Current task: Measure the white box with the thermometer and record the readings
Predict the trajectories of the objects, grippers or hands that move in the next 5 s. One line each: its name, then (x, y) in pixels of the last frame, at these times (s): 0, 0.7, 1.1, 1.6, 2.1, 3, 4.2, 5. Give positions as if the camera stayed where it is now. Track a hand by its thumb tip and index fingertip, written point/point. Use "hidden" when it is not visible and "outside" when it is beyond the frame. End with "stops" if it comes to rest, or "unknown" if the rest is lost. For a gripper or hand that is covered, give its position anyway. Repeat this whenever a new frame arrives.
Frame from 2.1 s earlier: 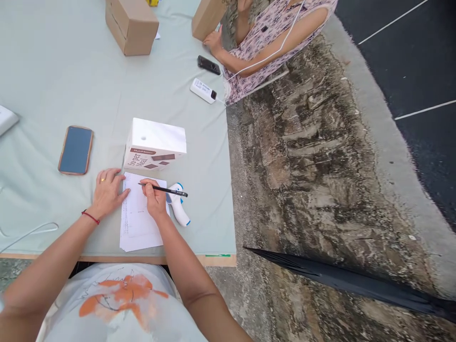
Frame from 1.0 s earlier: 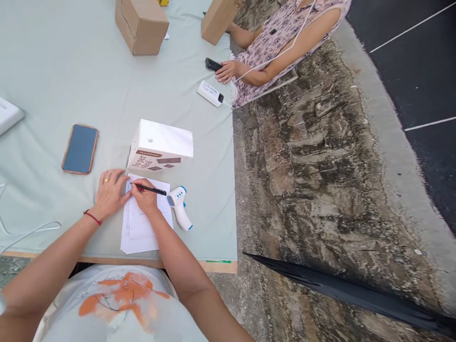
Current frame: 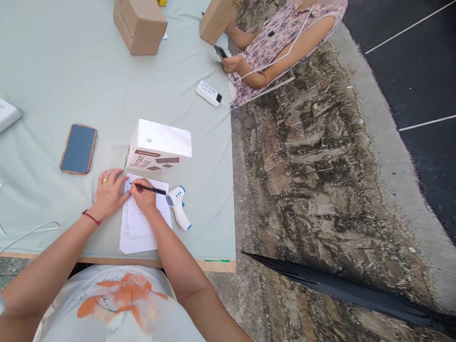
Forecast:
black pen: (149, 188) (151, 188) (150, 188) (152, 188) (151, 188) (136, 209) stops
white and blue infrared thermometer: (179, 207) (179, 207) (179, 207) (179, 207) (179, 207) (177, 201) (170, 152) (169, 153)
white Super Meal box: (159, 147) (159, 147) (159, 147) (159, 147) (159, 147) (159, 147) (153, 138) (153, 137)
left hand: (129, 189)/(127, 180) (128, 188)/(127, 180) (128, 188)/(127, 180) (128, 188)/(126, 179) (128, 189)/(126, 179) (130, 169)/(124, 147) (128, 158)/(127, 149) (129, 158)/(126, 148)
right hand: (134, 185)/(132, 185) (136, 185)/(133, 185) (135, 185)/(133, 186) (137, 185)/(134, 185) (136, 186)/(134, 186) (169, 208)/(180, 193) (164, 158)/(160, 162) (161, 158)/(158, 156)

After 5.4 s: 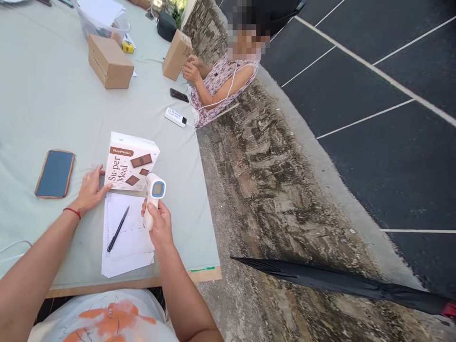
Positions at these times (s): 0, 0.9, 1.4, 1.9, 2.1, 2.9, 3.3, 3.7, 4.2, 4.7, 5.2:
black pen: (118, 229) (118, 229) (118, 229) (133, 221) (138, 208) (132, 210) stops
white and blue infrared thermometer: (153, 198) (158, 214) (158, 223) stops
left hand: (111, 184)/(102, 166) (107, 188)/(100, 176) (104, 204)/(102, 197) (108, 207)/(107, 196) (109, 208)/(107, 195) (110, 209)/(107, 196) (110, 208)/(110, 199) stops
right hand: (147, 203)/(145, 203) (153, 222)/(161, 212) (127, 220)/(121, 217) (128, 218)/(127, 220) (125, 205)/(125, 202) (115, 207)/(115, 208) stops

